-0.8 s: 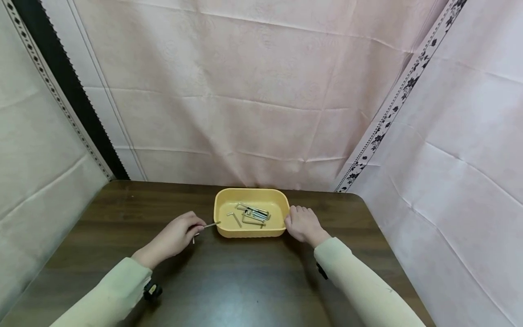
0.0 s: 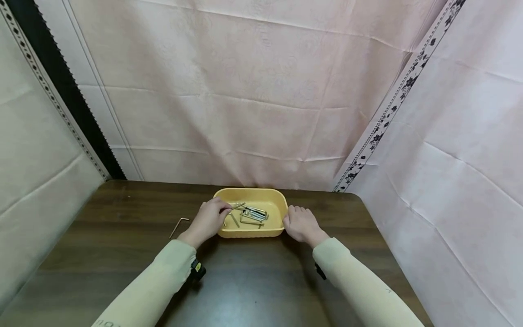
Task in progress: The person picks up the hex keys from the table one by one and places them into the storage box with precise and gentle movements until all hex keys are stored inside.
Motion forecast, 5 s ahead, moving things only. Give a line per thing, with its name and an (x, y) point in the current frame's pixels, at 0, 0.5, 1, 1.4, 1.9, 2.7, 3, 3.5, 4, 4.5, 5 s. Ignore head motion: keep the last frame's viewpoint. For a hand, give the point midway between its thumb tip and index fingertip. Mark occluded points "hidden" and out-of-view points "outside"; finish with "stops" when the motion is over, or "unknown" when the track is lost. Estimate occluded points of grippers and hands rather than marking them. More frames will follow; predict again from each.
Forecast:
metal hex key: (233, 208) (237, 212) (238, 216) (236, 221) stops
metal hex key: (187, 237) (187, 237) (187, 237) (187, 237) (187, 237) (187, 237) (184, 239) (183, 238) (183, 238) (189, 229) (198, 212)
left hand: (230, 210) (235, 213) (236, 216) (234, 212) (201, 222) (182, 238) (181, 240) (180, 240) (178, 242) (186, 231) (196, 214)

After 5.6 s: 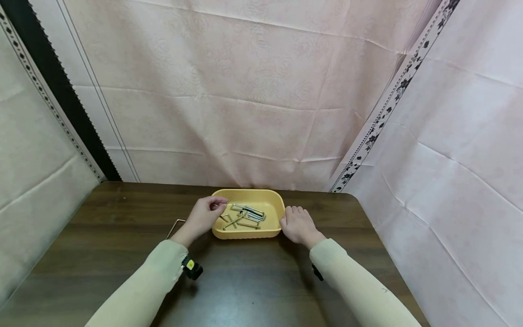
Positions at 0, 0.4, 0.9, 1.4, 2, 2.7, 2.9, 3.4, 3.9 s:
metal hex key: (223, 206) (229, 208) (231, 212) (230, 214) (230, 217) (228, 225) stops
left hand: (225, 204) (229, 208) (230, 213) (228, 215) (230, 214) (190, 215) (179, 221) (170, 230) (168, 232)

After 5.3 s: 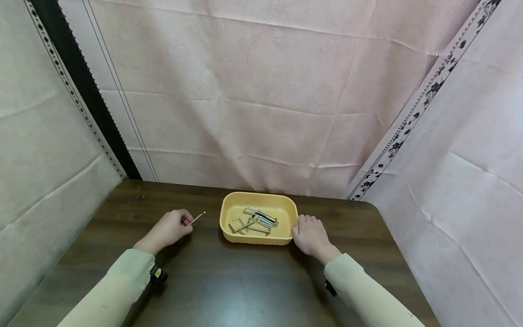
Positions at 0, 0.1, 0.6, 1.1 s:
metal hex key: (195, 221) (201, 218) (225, 209) (231, 211)
left hand: (189, 225) (195, 222) (221, 213) (226, 215)

